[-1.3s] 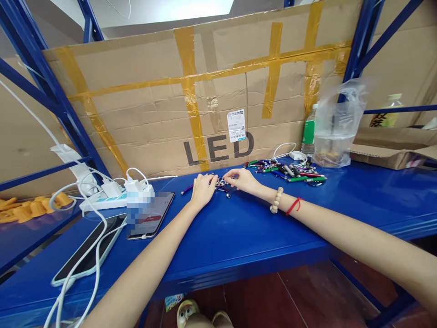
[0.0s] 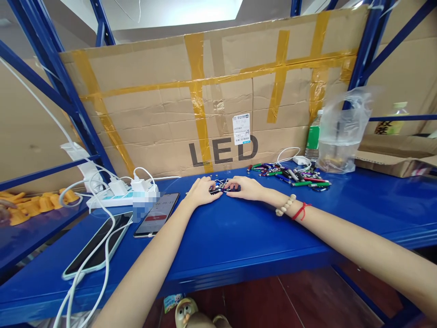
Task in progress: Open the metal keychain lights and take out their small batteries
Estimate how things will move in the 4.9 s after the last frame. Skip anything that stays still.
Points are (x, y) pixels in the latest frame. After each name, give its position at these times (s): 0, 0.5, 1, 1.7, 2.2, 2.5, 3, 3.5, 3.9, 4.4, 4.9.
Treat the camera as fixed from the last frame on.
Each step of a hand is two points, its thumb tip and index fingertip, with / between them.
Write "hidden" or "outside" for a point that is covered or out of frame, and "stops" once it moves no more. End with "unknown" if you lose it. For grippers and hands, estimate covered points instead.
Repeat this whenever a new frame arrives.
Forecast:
left hand: (220, 191)/(214, 192) (218, 177)/(215, 180) (213, 173)/(210, 173) (219, 176)/(216, 180) (227, 188)/(221, 186) (228, 189)/(224, 193) (229, 190)/(220, 186) (227, 189)/(220, 185) (227, 188)/(219, 188) (225, 188)/(221, 188) (226, 188)/(221, 191)
right hand: (228, 193)/(226, 190) (229, 189)/(228, 188) (231, 183)/(234, 184) (236, 185)/(232, 181) (234, 185)/(232, 184) (234, 185)/(234, 186) (231, 181)/(233, 184) (229, 191)/(229, 191) stops

